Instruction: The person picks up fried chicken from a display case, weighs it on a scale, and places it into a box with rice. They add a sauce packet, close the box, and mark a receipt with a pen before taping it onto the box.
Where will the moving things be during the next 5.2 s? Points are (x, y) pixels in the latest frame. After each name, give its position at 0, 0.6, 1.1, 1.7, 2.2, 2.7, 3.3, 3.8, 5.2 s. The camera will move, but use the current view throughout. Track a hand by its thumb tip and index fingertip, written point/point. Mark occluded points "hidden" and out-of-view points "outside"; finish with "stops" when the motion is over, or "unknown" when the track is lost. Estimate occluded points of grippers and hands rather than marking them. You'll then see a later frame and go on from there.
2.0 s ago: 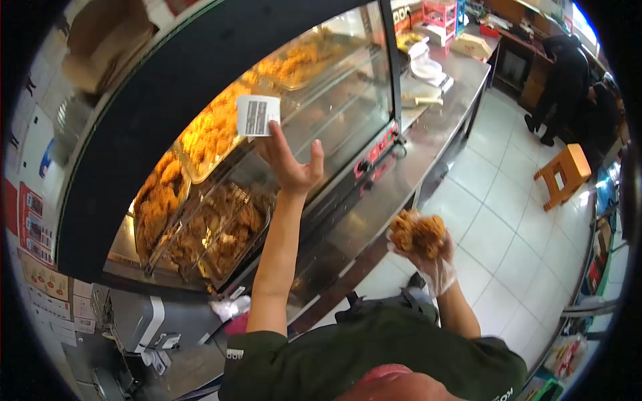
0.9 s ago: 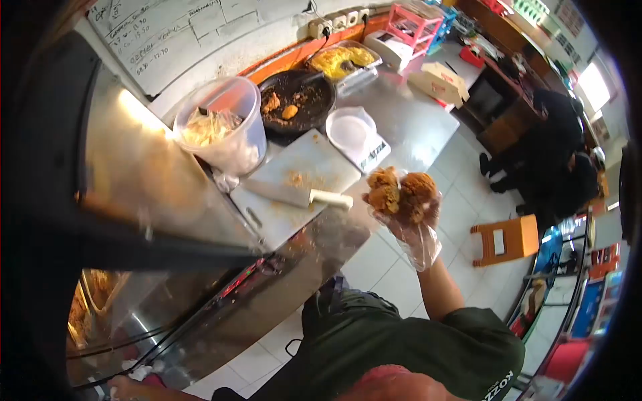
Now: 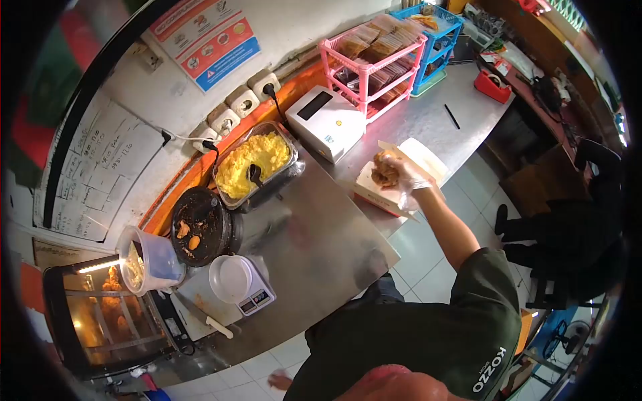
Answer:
paper receipt: hidden (296, 349) (249, 289) (203, 322) (171, 335) (162, 340) (159, 337) (177, 337) (453, 323)
fried chicken piece: (387, 160) (439, 111) hidden hidden hidden hidden hidden hidden hidden
left hand: (267, 372)/(266, 376) (301, 351)/(287, 351) (277, 309)/(233, 293) (238, 340)/(190, 324) (199, 354)/(162, 333) (187, 359)/(154, 336) (186, 357)/(150, 335) (208, 359)/(164, 335) (442, 346)/(445, 326)
right hand: (385, 156)/(380, 156) (427, 127)/(427, 126) (410, 152)/(402, 145) (407, 133)/(400, 115) (313, 215)/(314, 190) (294, 265)/(298, 241) (279, 271)/(285, 247) (330, 278)/(336, 252) (498, 256)/(492, 245)

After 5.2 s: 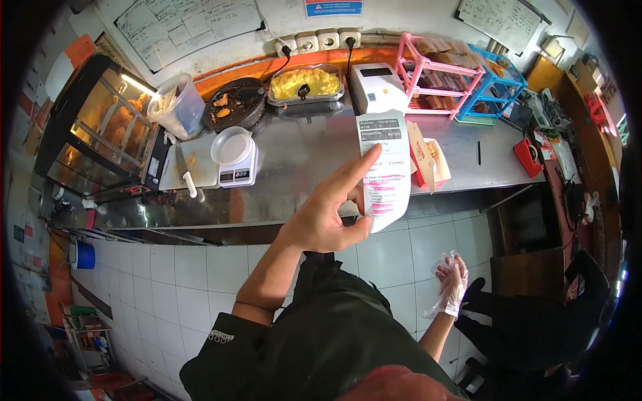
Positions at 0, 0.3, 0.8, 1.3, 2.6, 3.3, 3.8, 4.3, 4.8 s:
paper receipt: (385, 170) (380, 169) (376, 179) (374, 197) (400, 196) (441, 179) (440, 177) (431, 216) (430, 229)
left hand: (365, 221)/(377, 148) (361, 220)/(370, 146) (353, 229)/(365, 155) (351, 245)/(365, 171) (372, 246)/(393, 175) (411, 226)/(438, 160) (416, 225)/(437, 159) (423, 261)/(430, 222) (419, 257)/(429, 222)
right hand: (457, 263)/(457, 255) (453, 263)/(454, 254) (447, 269)/(447, 260) (444, 275)/(446, 265) (449, 274)/(450, 265) (461, 268)/(462, 259) (461, 265)/(460, 256) (446, 237)/(449, 237) (423, 267)/(425, 252)

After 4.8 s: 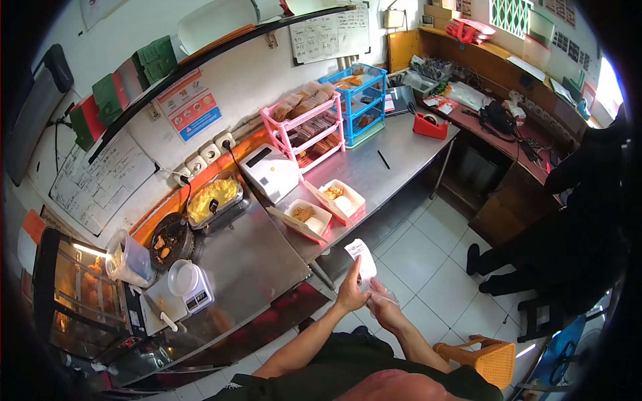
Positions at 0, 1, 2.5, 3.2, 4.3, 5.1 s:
paper receipt: (361, 259) (372, 256) (377, 181) stops
left hand: (367, 286)/(355, 254) (379, 279)/(370, 249) (382, 184)/(371, 177) (381, 184)/(370, 178) (381, 185)/(367, 178) (382, 189)/(366, 181)
right hand: (372, 292)/(371, 279) (421, 339)/(418, 339) (464, 183)/(463, 184) (390, 162)/(388, 159) (363, 119)/(364, 116) (365, 115)/(361, 116)

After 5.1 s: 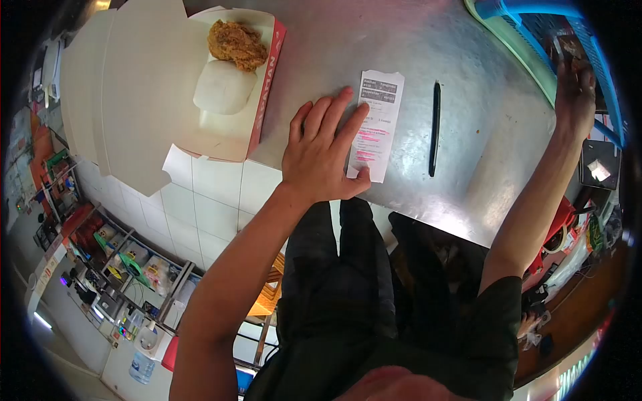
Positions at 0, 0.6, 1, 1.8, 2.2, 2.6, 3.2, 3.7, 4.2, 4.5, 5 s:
sauce packet: hidden hidden hidden (556, 50) (553, 54) (563, 61) (514, 303) (509, 330) (495, 332) (486, 340) (487, 349)
sauce packet: hidden hidden hidden (560, 57) (557, 60) (567, 65) (517, 299) (531, 343) (510, 345) (500, 353) (499, 360)
right hand: (585, 71)/(581, 57) (582, 70)/(576, 51) (578, 69)/(571, 51) (562, 63)/(564, 56) (553, 59)/(559, 58) (571, 75)/(569, 63) (496, 345)/(536, 320) (511, 370)/(543, 389) (485, 364)/(503, 393) (469, 365)/outside (464, 364)/outside

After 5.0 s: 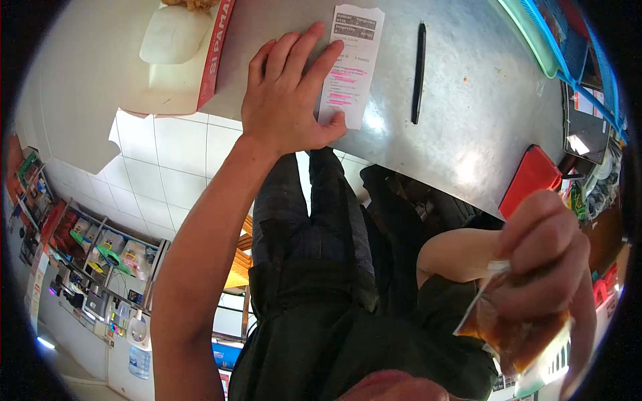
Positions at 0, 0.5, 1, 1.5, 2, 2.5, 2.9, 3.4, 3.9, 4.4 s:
sauce packet: (504, 323) (358, 131) (179, 82) stops
sauce packet: (527, 339) (388, 67) (179, 20) hidden hidden hidden hidden hidden hidden hidden
black pen: (418, 73) (418, 73) (418, 73) (418, 73) (419, 71) (420, 69) (421, 73) (447, 76) (479, 83) (457, 110)
left hand: (331, 111)/(342, 47) (338, 109)/(336, 47) (332, 123)/(322, 58) (331, 117)/(320, 47) (330, 118)/(319, 49) (333, 111)/(333, 40) (347, 113)/(359, 46) (339, 112)/(353, 51) (339, 114)/(348, 54) (345, 115)/(357, 57)
right hand: (482, 342)/(510, 395) (334, 85)/outside (163, 35)/(161, 7) unknown

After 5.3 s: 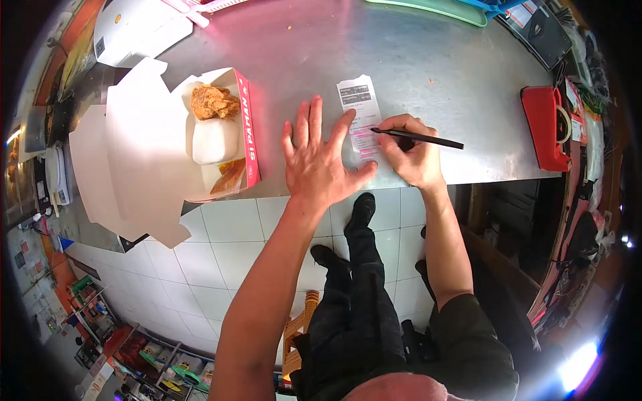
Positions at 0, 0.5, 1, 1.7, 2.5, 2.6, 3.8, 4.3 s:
black pen: (417, 137) (410, 133) (429, 131) (423, 138) (420, 130) stops

